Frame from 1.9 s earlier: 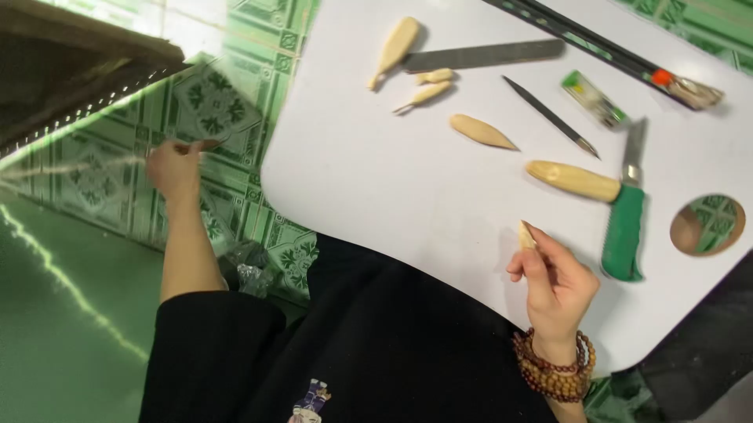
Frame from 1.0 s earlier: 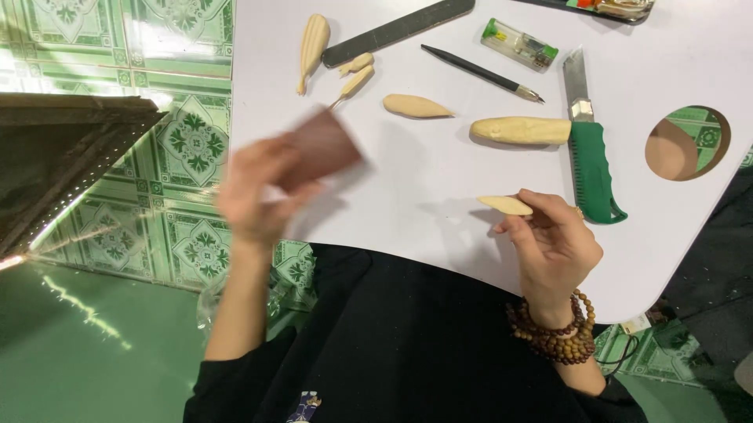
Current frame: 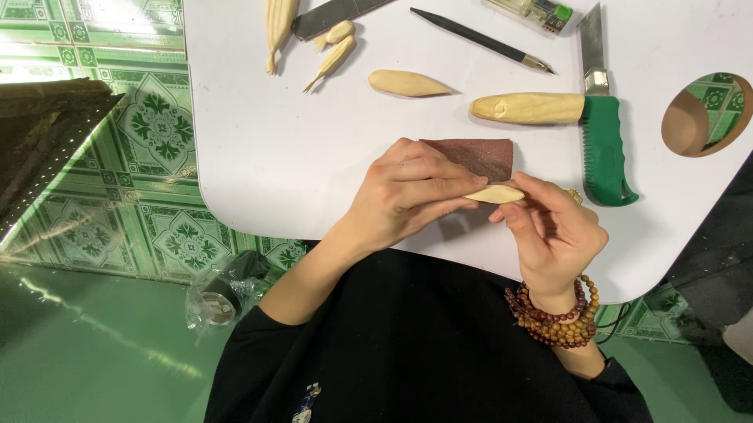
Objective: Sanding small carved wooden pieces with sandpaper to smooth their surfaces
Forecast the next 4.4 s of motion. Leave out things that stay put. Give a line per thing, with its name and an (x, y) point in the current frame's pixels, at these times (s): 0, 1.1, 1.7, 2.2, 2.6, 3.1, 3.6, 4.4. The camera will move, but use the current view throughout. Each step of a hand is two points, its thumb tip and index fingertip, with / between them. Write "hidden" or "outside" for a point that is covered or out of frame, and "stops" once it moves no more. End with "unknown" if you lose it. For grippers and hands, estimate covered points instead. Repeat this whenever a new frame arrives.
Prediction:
small pointed carved wooden piece: (494, 194) (474, 178) (462, 179) (469, 209) (511, 200) (495, 188) (455, 162) (476, 172)
left hand: (476, 202)/(480, 186) (472, 195)/(472, 167) (459, 197)/(459, 165) (460, 226)/(474, 204) (435, 167)/(434, 139) (444, 175)/(447, 138) (441, 168)/(438, 129) (462, 190)/(448, 127)
right hand: (508, 205)/(520, 180) (509, 199)/(517, 188) (513, 179)/(516, 165) (482, 210)/(478, 181) (514, 210)/(513, 183) (487, 193)/(503, 172) (449, 169)/(456, 145) (479, 182)/(482, 158)

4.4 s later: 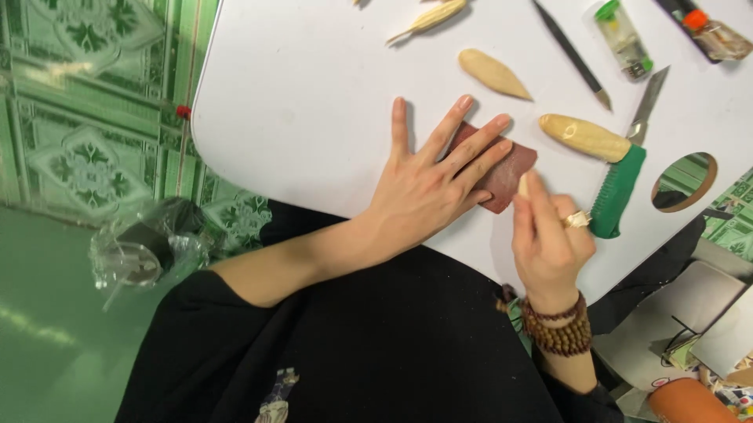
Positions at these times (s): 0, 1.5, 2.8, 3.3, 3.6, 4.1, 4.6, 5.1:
small pointed carved wooden piece: (524, 186) (515, 166) (530, 185) (520, 177) (540, 190) (550, 218) (521, 185) (512, 182)
left hand: (490, 197)/(515, 135) (505, 184)/(515, 134) (500, 191)/(518, 139) (501, 184)/(513, 134) (499, 192)/(515, 137) (496, 190)/(517, 138) (501, 192)/(515, 137) (502, 184)/(511, 133)
right hand: (523, 196)/(536, 174) (519, 173)/(521, 152) (548, 188)/(539, 175) (530, 181)/(529, 169) (558, 194)/(543, 182) (570, 211)/(538, 210) (533, 190)/(530, 179) (512, 193)/(519, 174)

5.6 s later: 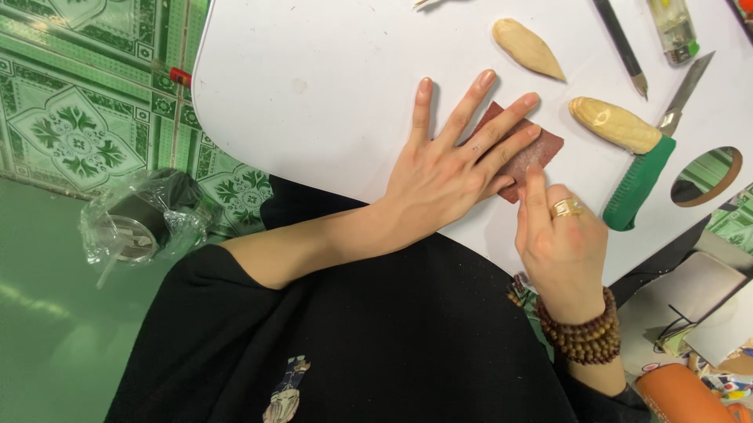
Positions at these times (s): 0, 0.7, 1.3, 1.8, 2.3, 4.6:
small pointed carved wooden piece: (549, 190) (571, 223) (571, 201) (544, 177) (531, 183) (587, 216)
left hand: (526, 170)/(542, 120) (523, 182)/(552, 127) (521, 183)/(549, 128) (524, 181)/(544, 123) (525, 172)/(543, 122) (553, 378)/(540, 385)
right hand: (523, 190)/(535, 163) (580, 231)/(567, 204) (567, 205)/(581, 181) (539, 179)/(555, 160) (535, 192)/(533, 173) (609, 219)/(568, 210)

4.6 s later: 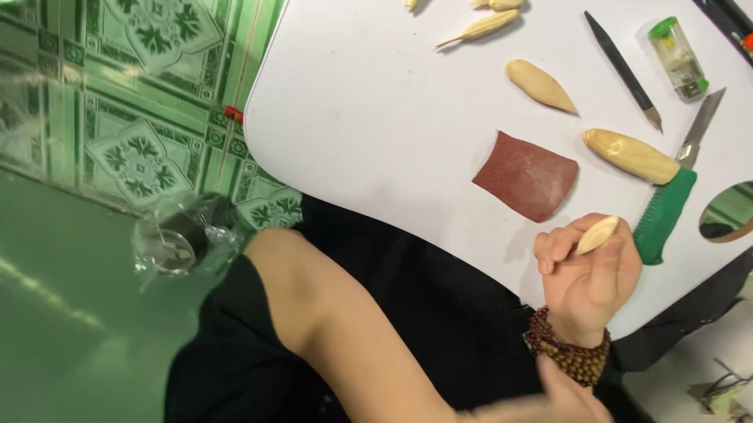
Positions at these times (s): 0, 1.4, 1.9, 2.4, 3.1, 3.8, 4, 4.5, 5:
small pointed carved wooden piece: (597, 235) (556, 214) (579, 237) (572, 221) (536, 177) (532, 169) (531, 166) (558, 214) (584, 233)
left hand: (560, 389)/(548, 397) (515, 186)/(537, 141) (520, 188)/(539, 143) (520, 188)/(539, 142) (515, 182)/(534, 137) (514, 180)/(529, 137) (513, 179)/(528, 135) (517, 183)/(536, 139) (515, 187)/(533, 139)
right hand: (617, 238)/(578, 230) (565, 221)/(562, 204) (604, 234)/(565, 221) (596, 218)/(559, 205) (533, 185)/(545, 171) (535, 175)/(536, 178) (531, 174)/(532, 184) (560, 227)/(565, 211) (608, 230)/(583, 218)

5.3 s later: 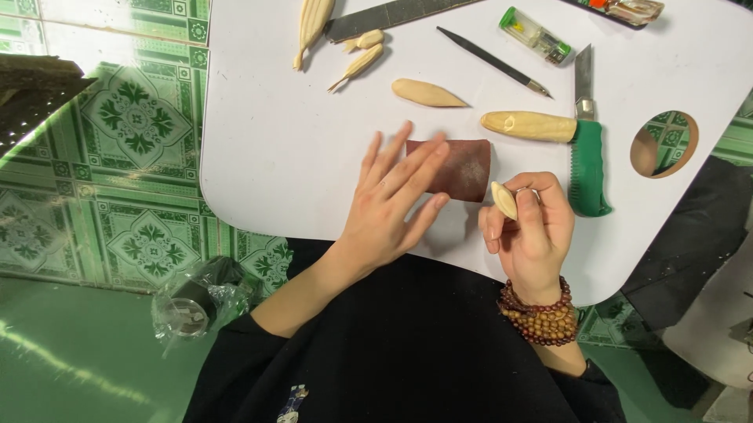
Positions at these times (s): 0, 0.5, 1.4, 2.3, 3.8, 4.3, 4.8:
small pointed carved wooden piece: (504, 201) (497, 209) (488, 212) (487, 205) (476, 211) (475, 199) (472, 196)
left hand: (444, 194)/(445, 153) (476, 218)/(484, 202) (479, 225)/(482, 201) (476, 217)/(480, 194) (471, 222)/(474, 201) (472, 211)/(469, 188) (465, 213)/(462, 185)
right hand: (523, 191)/(508, 193) (516, 216)/(507, 191) (501, 216)/(494, 202) (503, 196)/(505, 181) unknown

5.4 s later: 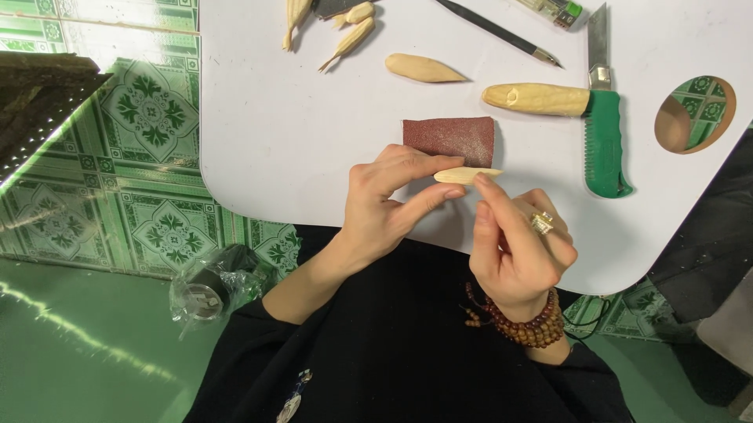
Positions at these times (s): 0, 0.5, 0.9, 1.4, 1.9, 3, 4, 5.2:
right hand: (487, 195)/(479, 175) (503, 194)/(497, 174) (505, 192)/(500, 174) (504, 193)/(497, 174) (498, 191)/(503, 176) (515, 207)/(511, 190) (507, 207)/(500, 184) (475, 210)/(482, 178)

